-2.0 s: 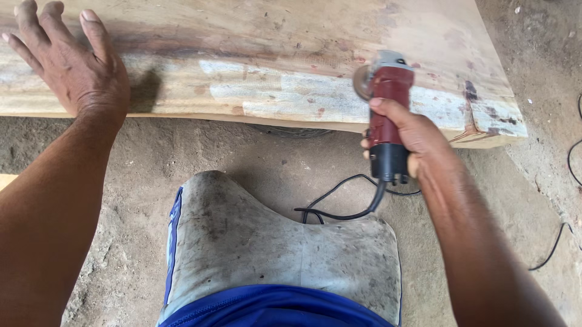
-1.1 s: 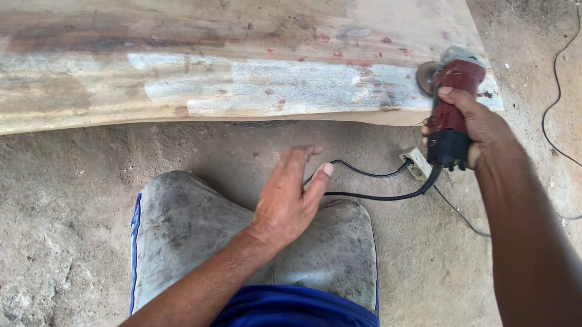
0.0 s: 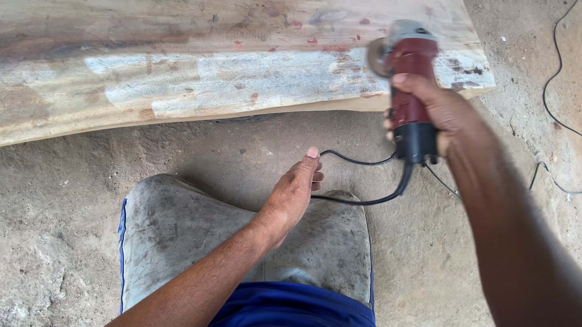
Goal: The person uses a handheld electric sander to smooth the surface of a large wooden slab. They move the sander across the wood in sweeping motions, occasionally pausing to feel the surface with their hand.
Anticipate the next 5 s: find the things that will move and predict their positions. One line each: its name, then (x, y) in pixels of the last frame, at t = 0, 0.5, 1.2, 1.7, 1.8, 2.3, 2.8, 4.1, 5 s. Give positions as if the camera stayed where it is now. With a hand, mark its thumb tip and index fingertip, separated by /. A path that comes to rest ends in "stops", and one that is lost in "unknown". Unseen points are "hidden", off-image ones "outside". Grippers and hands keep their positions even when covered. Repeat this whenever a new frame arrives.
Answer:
red corded angle grinder sander: (413, 89) (425, 92) (437, 106) (376, 123) (397, 122) (392, 121) (326, 127) (207, 133) (289, 104)
left hand: (310, 154)/(316, 170) (297, 164)/(305, 180) (311, 161)/(319, 177) (305, 161)/(319, 179) (305, 161)/(320, 178) (350, 132)/(358, 157) (323, 109)/(344, 147) (193, 115)/(240, 133) (296, 87)/(314, 119)
right hand: (398, 82)/(403, 95) (410, 87)/(415, 99) (422, 96)/(423, 108) (361, 123)/(367, 128) (381, 118)/(386, 125) (377, 114)/(378, 122) (308, 119)/(313, 126) (172, 133)/(197, 137) (257, 99)/(277, 113)

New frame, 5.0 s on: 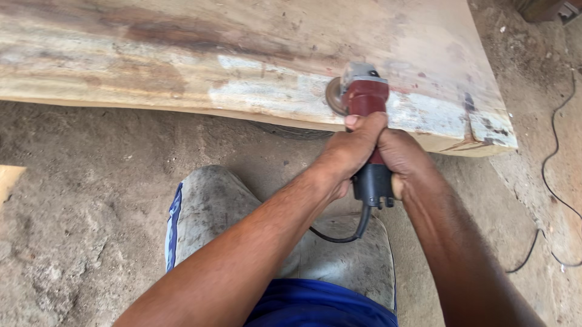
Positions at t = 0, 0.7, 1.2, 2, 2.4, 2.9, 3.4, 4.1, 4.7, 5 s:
red corded angle grinder sander: (367, 130) (303, 110) (280, 98) (283, 102) (325, 97) (437, 119) (382, 112) (462, 129) (446, 118) (472, 125)
left hand: (383, 118)/(377, 147) (313, 93)/(316, 123) (289, 77)/(296, 109) (295, 88)/(289, 117) (338, 77)/(329, 114) (459, 102)/(437, 135) (399, 100)/(387, 129) (481, 115)/(453, 146) (462, 109)/(442, 138) (489, 115)/(462, 144)
right hand: (352, 119)/(351, 135) (283, 101)/(288, 117) (259, 92)/(269, 106) (265, 97)/(271, 110) (309, 88)/(308, 102) (431, 99)/(423, 114) (374, 104)/(368, 117) (457, 111)/(447, 124) (441, 105)/(430, 118) (470, 113)/(458, 125)

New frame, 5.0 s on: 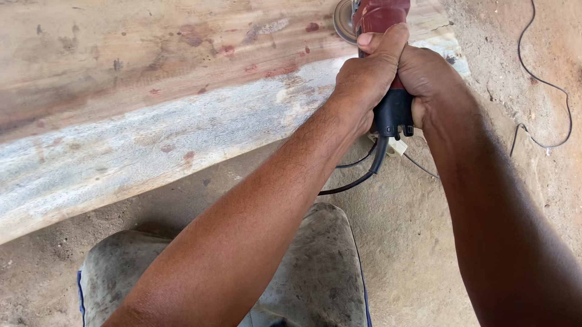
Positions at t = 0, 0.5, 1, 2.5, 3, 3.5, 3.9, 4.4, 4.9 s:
red corded angle grinder sander: (385, 50) (368, 60) (332, 61) (371, 47) (344, 51) (293, 54) (215, 77) (221, 90) (327, 78)
left hand: (404, 28)/(388, 73) (384, 32)/(378, 74) (341, 38)/(345, 75) (389, 22)/(378, 65) (359, 27)/(356, 72) (304, 29)/(315, 73) (211, 49)/(249, 89) (219, 65)/(258, 102) (340, 48)/(345, 93)
right hand: (368, 39)/(366, 57) (346, 43)/(345, 55) (310, 50)/(310, 63) (354, 31)/(350, 49) (319, 39)/(321, 56) (263, 46)/(272, 62) (168, 75)/(197, 86) (174, 90)/(202, 103) (296, 66)/(306, 84)

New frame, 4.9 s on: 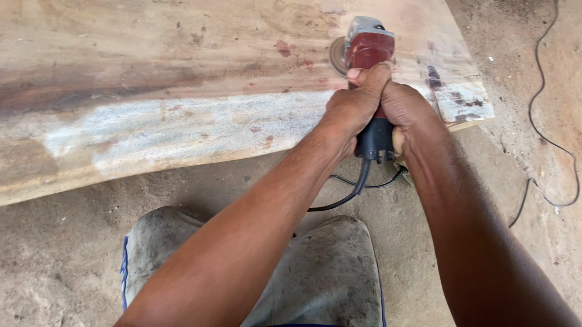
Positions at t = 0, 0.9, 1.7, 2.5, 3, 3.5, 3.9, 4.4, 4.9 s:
red corded angle grinder sander: (371, 86) (387, 96) (349, 109) (275, 113) (178, 119) (81, 138) (7, 157) (241, 114) (128, 139)
left hand: (387, 63)/(378, 104) (194, 221)/(168, 208) (149, 216)/(107, 217) (125, 268)/(40, 290) (130, 269)/(44, 292) stops
right hand: (353, 71)/(352, 89) (364, 79)/(374, 89) (327, 99)/(343, 109) (244, 100)/(270, 106) (131, 112)/(181, 112) (9, 141)/(96, 131) outside/(36, 153) (197, 100)/(238, 99) (68, 135)/(136, 130)

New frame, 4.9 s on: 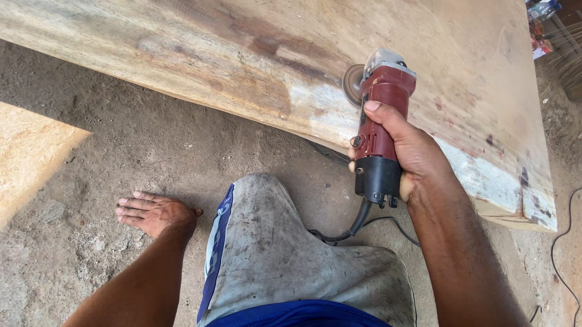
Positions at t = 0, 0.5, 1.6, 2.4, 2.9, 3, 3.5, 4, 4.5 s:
red corded angle grinder sander: (381, 126) (347, 111) (415, 118) (490, 145) (468, 127) (458, 123) (512, 138) (539, 154) (521, 141)
left hand: (199, 211)/(132, 192) (195, 209)/(131, 192) (191, 211)/(127, 192) (190, 215)/(124, 191) (175, 227)/(141, 253) (185, 230)/(162, 263) (384, 25)/(351, 3) (403, 38)/(375, 11) (407, 37)/(380, 7)
right hand: (371, 106)/(368, 121) (330, 93)/(332, 109) (406, 103)/(402, 117) (488, 128)/(479, 141) (468, 119)/(450, 130) (459, 113)/(439, 126) (515, 125)/(493, 142) (553, 137)/(520, 155) (527, 125)/(503, 143)

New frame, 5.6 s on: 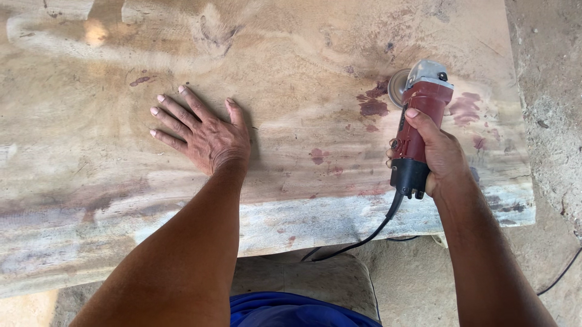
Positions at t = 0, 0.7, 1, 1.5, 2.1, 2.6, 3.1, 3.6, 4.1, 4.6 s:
red corded angle grinder sander: (418, 127) (439, 123) (448, 127) (411, 126) (389, 127) (428, 132) (385, 145) (382, 154) (431, 127) (401, 88)
right hand: (409, 114)/(406, 126) (429, 111)/(429, 124) (443, 110)/(437, 122) (402, 112)/(399, 124) (379, 118)/(377, 128) (420, 116)/(415, 130) (372, 136)/(374, 146) (368, 148)/(371, 154) (423, 113)/(422, 130) (392, 73)/(394, 91)

